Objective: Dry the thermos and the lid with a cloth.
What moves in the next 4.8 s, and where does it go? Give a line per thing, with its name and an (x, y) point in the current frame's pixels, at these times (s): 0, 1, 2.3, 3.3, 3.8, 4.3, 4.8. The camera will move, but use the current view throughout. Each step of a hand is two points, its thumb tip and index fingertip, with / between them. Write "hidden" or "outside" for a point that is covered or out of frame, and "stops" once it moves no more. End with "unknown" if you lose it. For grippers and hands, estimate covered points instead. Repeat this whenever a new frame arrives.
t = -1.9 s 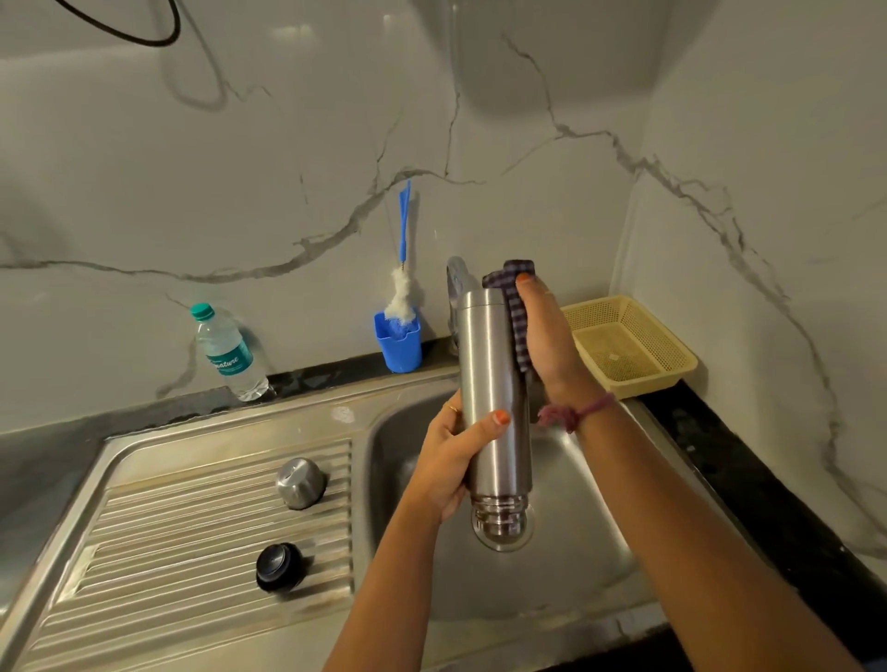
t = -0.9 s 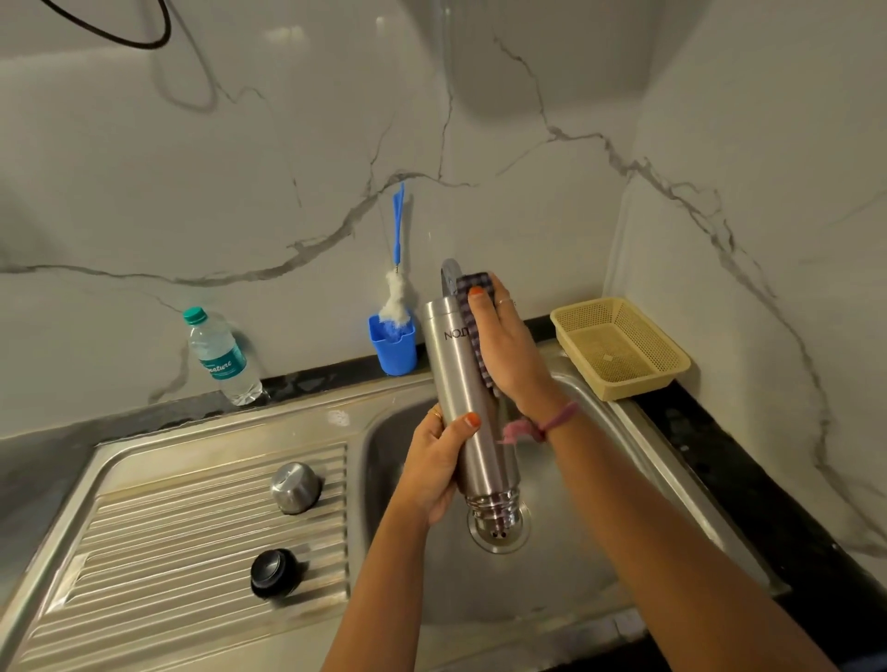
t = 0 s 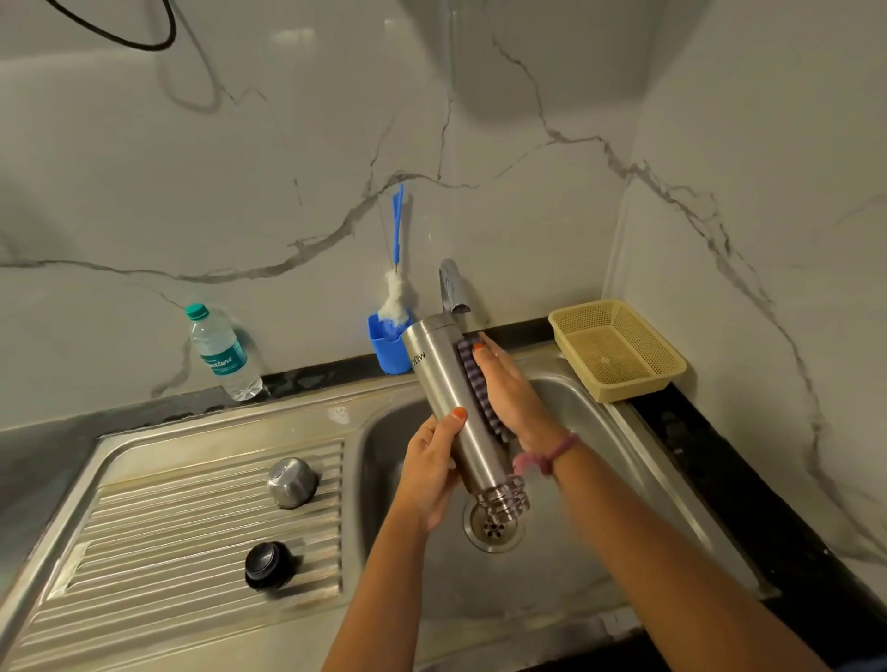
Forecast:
steel thermos flask: (463, 413) (458, 407) (331, 427) (145, 470) (158, 475) stops
purple checkered cloth: (477, 381) (512, 475) (418, 487) (377, 505) stops
left hand: (467, 414)/(476, 414) (463, 413)/(459, 407) (327, 401)/(284, 409) (147, 443)/(195, 467) (156, 450)/(203, 481) (145, 449)/(195, 488) (109, 501)/(157, 532)
right hand: (475, 345)/(463, 336) (510, 417)/(486, 432) (436, 426)/(419, 442) (397, 448)/(384, 464) (400, 449)/(406, 460) (394, 448)/(399, 460) (398, 450)/(408, 459)

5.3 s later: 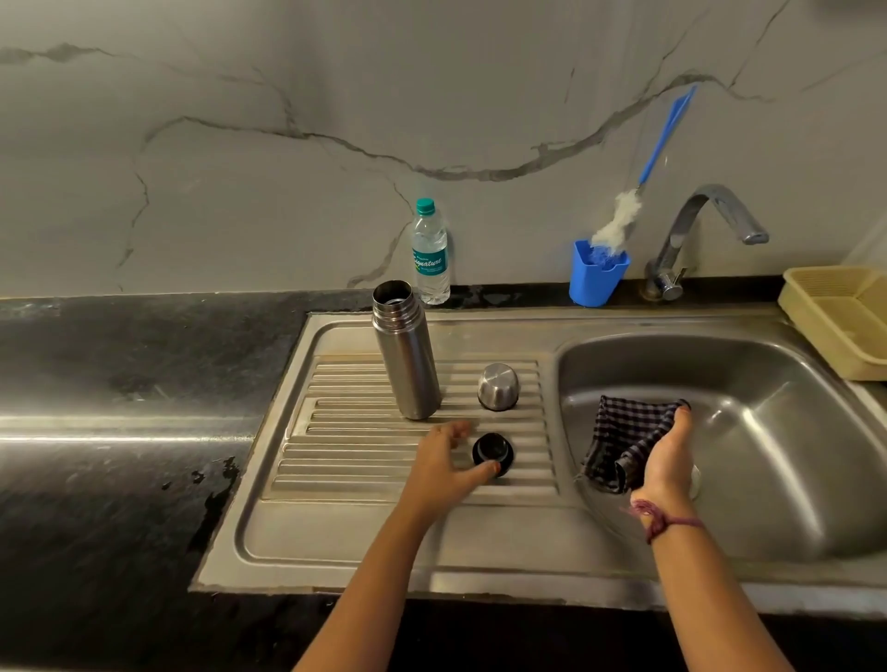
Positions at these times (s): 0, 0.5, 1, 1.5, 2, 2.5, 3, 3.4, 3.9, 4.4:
purple checkered cloth: (626, 439) (658, 448) (717, 437) (765, 401) (774, 410) (778, 401) (774, 396) (756, 407) (757, 397) (777, 434)
black thermos stopper: (492, 453) (514, 452) (645, 413) (725, 408) (733, 402) (744, 398) (739, 401) (713, 392) (715, 397) (743, 398)
left hand: (495, 466)/(471, 429) (534, 474)/(506, 431) (677, 436)/(640, 408) (722, 403)/(722, 398) (740, 380)/(751, 403) (752, 368)/(760, 387) (748, 374)/(760, 392) (727, 360)/(732, 383) (723, 369)/(731, 388) (752, 422)/(745, 368)
right hand: (679, 410)/(640, 410) (719, 418)/(667, 420) (763, 394)/(704, 400) (767, 389)/(736, 383) (785, 426)/(755, 377) (784, 418)/(755, 366) (778, 411)/(752, 365) (763, 432)/(745, 369) (766, 418)/(736, 367) (771, 365)/(760, 390)

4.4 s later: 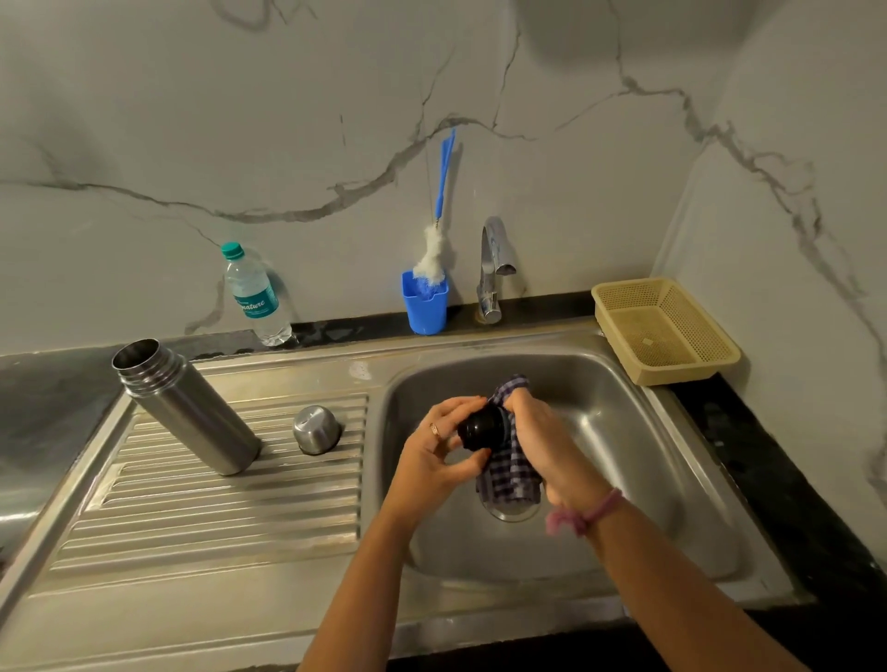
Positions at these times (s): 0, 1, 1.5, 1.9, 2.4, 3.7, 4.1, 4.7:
purple checkered cloth: (509, 460) (525, 419) (529, 473) (523, 468) (488, 421) (442, 416) (425, 424) (436, 412)
black thermos stopper: (482, 428) (502, 430) (505, 440) (472, 422) (456, 441) (417, 427) (407, 419) (413, 417)
left hand: (490, 451)/(485, 398) (494, 410)/(512, 416) (518, 455)/(512, 399) (473, 447)/(467, 392) (428, 423)/(455, 417) (397, 428)/(417, 418) (393, 421)/(420, 413) (403, 413)/(421, 414)
right hand: (506, 392)/(493, 419) (527, 432)/(501, 395) (519, 397)/(504, 425) (525, 412)/(505, 426) (476, 408)/(459, 415) (420, 423)/(425, 389) (408, 430)/(422, 384) (420, 422)/(419, 388)

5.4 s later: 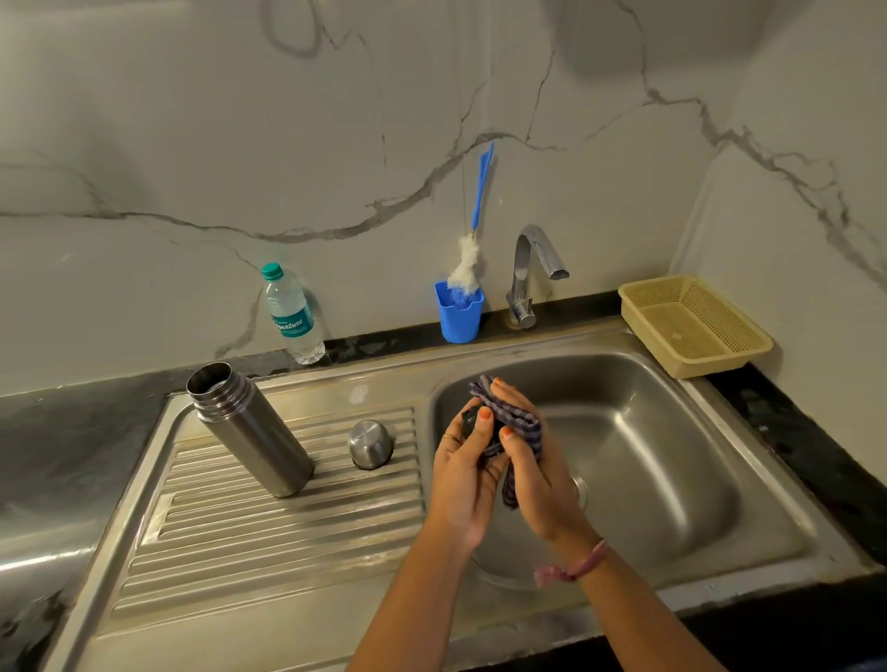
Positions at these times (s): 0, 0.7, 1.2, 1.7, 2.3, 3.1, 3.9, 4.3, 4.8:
purple checkered cloth: (514, 418) (528, 417) (541, 411) (544, 416) (521, 428) (555, 410) (524, 426) (511, 422) (517, 423)
black thermos stopper: (478, 428) (494, 419) (504, 415) (506, 413) (488, 417) (514, 416) (496, 431) (495, 439) (497, 439)
left hand: (493, 420)/(500, 404) (476, 417)/(507, 411) (499, 414)/(509, 405) (487, 417)/(511, 411) stops
right hand: (499, 427)/(491, 391) (514, 426)/(513, 380) (525, 418)/(519, 378) (530, 423)/(529, 379) (516, 431)/(512, 387) (542, 419)/(522, 392) (519, 439)/(502, 394) (510, 439)/(492, 389) (514, 435)/(497, 388)

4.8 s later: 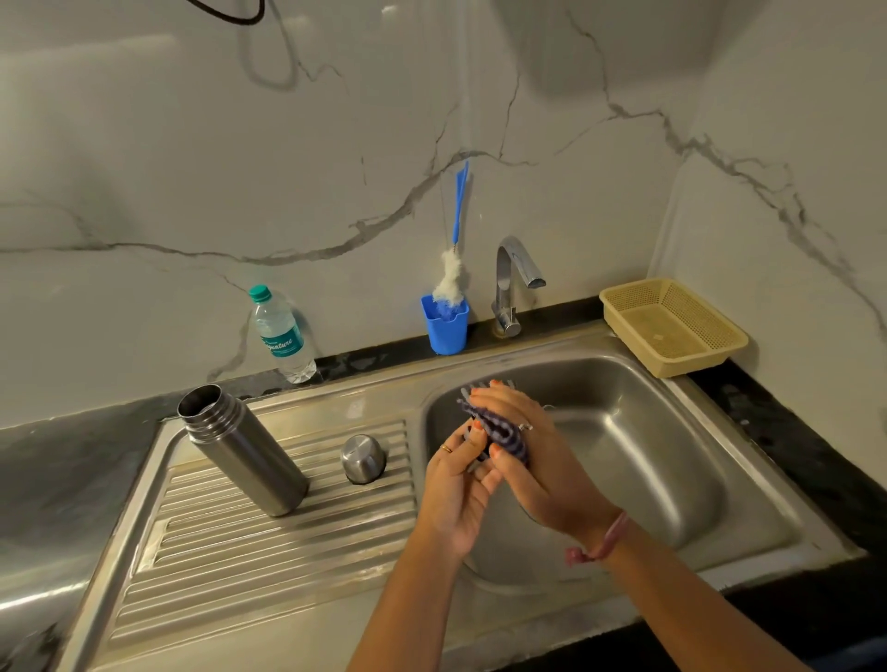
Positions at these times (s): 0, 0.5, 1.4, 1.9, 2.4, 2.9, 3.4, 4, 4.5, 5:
purple checkered cloth: (499, 428) (490, 430) (508, 407) (529, 415) (512, 437) (488, 442) (517, 427) (466, 443) (460, 522) (452, 510)
black thermos stopper: (482, 445) (475, 444) (486, 428) (503, 437) (486, 435) (480, 456) (501, 448) (457, 470) (428, 491) (347, 524)
left hand: (485, 429)/(499, 419) (473, 432)/(487, 421) (469, 432)/(492, 427) (496, 435)/(511, 430) (476, 432)/(504, 427) (480, 450)/(497, 443) (483, 455)/(497, 447) (466, 478)/(463, 465) (429, 503)/(419, 459) (369, 543)/(350, 500)
right hand: (496, 441)/(478, 395) (489, 446)/(469, 401) (500, 419)/(479, 389) (522, 424)/(494, 399) (505, 461)/(495, 406) (484, 450)/(461, 414) (522, 427)/(489, 413) (469, 448)/(445, 436) (451, 437)/(445, 479) (466, 453)/(467, 471)

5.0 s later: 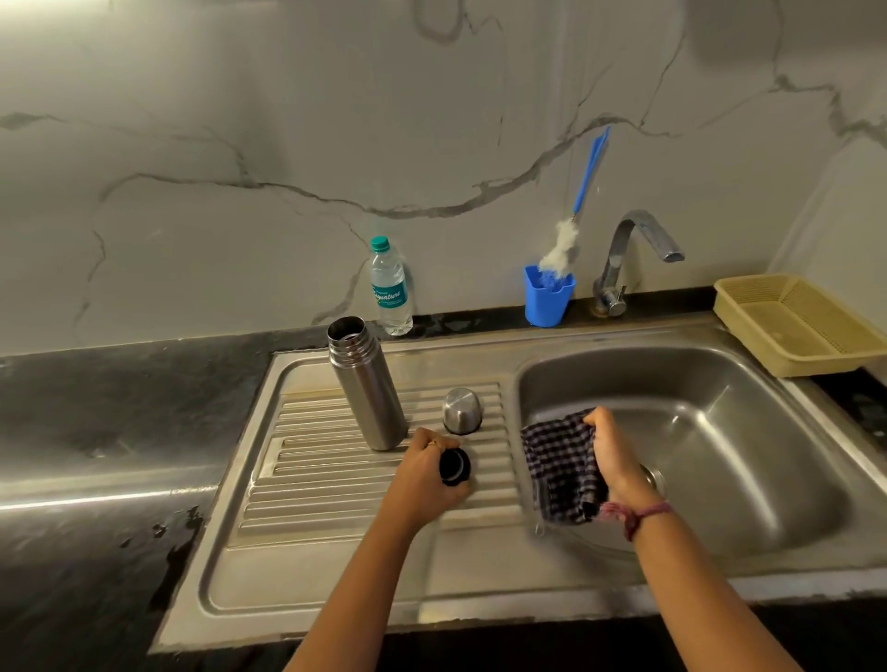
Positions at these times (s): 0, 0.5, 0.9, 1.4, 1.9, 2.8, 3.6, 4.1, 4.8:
purple checkered cloth: (564, 467) (564, 462) (573, 453) (597, 443) (642, 435) (724, 415) (736, 380) (727, 365) (748, 351)
steel cup lid: (462, 410) (462, 410) (459, 410) (463, 409) (513, 383) (637, 389) (676, 387) (676, 383) (681, 372)
left hand: (472, 486)/(453, 445) (473, 485)/(447, 433) (473, 421)/(444, 388) (478, 429)/(449, 388) (534, 400)/(511, 356) (669, 394)/(628, 369) (684, 376)/(683, 370) (676, 373)/(701, 372) (684, 373)/(694, 371)
right hand: (585, 414)/(580, 433) (593, 420)/(573, 430) (608, 416)/(594, 425) (632, 410)/(607, 413) (673, 400)/(636, 402) (755, 380)/(719, 366) (756, 346)/(733, 347) (718, 359)/(691, 336) (727, 343)/(703, 328)

